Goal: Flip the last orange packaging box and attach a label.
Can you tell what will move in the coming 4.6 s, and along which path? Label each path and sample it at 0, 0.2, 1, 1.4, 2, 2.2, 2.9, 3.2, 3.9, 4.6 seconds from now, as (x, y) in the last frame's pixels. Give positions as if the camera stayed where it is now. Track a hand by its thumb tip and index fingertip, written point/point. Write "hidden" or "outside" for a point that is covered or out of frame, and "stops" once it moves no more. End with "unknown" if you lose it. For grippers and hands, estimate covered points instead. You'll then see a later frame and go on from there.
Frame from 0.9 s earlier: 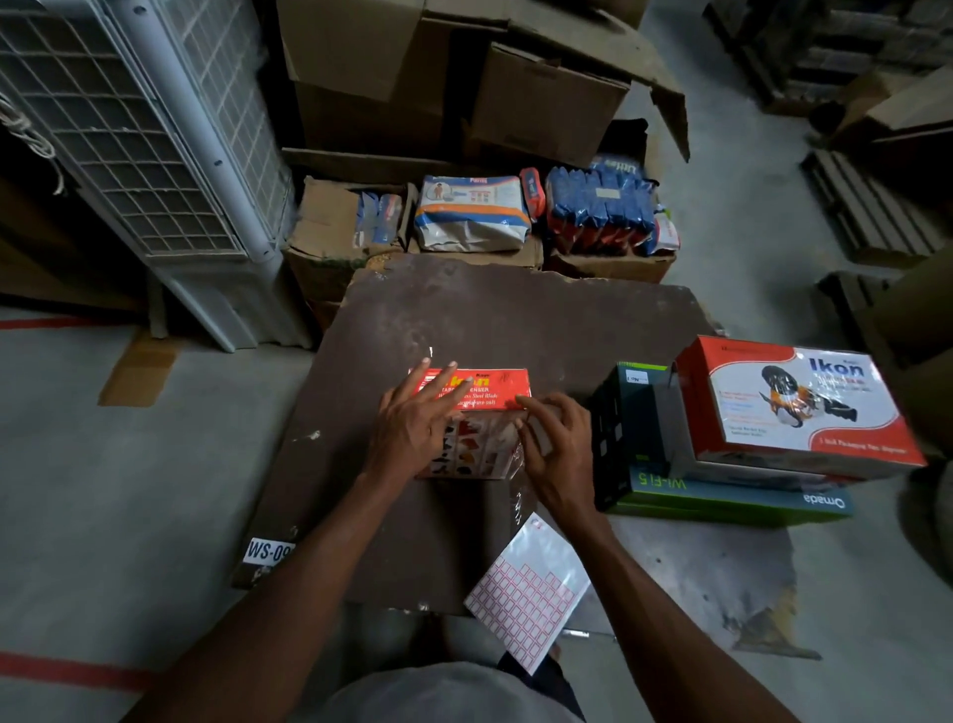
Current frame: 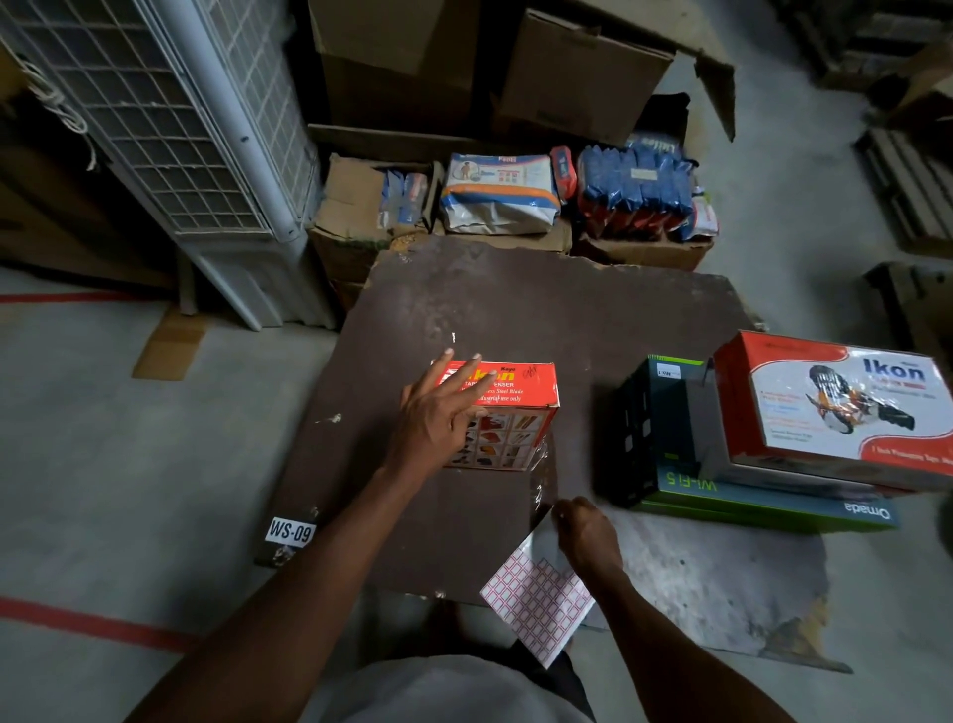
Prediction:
right hand: (562, 516)/(558, 522) (565, 517)/(558, 507) (559, 525)/(546, 506) (557, 515)/(557, 516) (512, 426)/(517, 428) (497, 414)/(504, 416) (500, 400)/(501, 395) (510, 402)/(513, 366) (509, 404)/(511, 388) (498, 408)/(497, 399)

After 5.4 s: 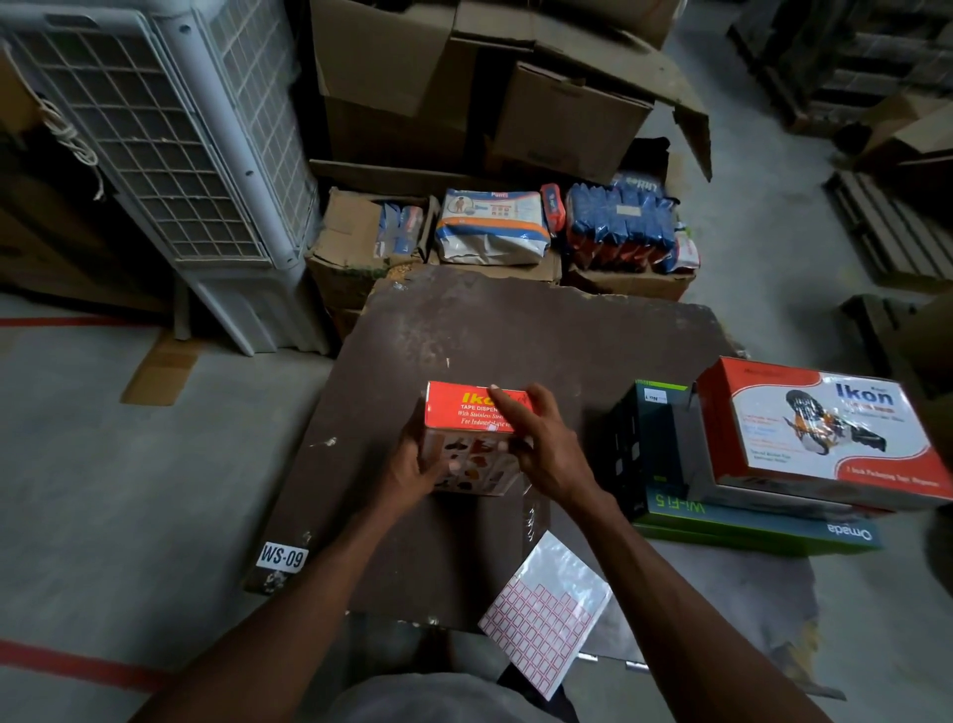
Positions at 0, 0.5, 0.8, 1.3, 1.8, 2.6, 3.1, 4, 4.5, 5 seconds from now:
orange and white Ikon box: (476, 435) (461, 430) (468, 443) (480, 445) (483, 451) (481, 472) (488, 448) (786, 364) (898, 409) (884, 411)
left hand: (466, 459)/(430, 413) (463, 455)/(466, 395) (474, 466)/(492, 409) (469, 441)/(443, 404) (468, 481)/(449, 445) (450, 471)/(439, 436) (453, 460)/(437, 416) (735, 361)/(712, 301) (844, 401)/(824, 347) (831, 400)/(810, 351)
right hand: (504, 442)/(494, 385) (520, 446)/(537, 404) (526, 415)/(540, 396) (523, 424)/(538, 418) (526, 465)/(540, 454) (515, 475)/(528, 444) (511, 449)/(534, 412) (844, 356)/(862, 309) outside (944, 396)/(945, 357)

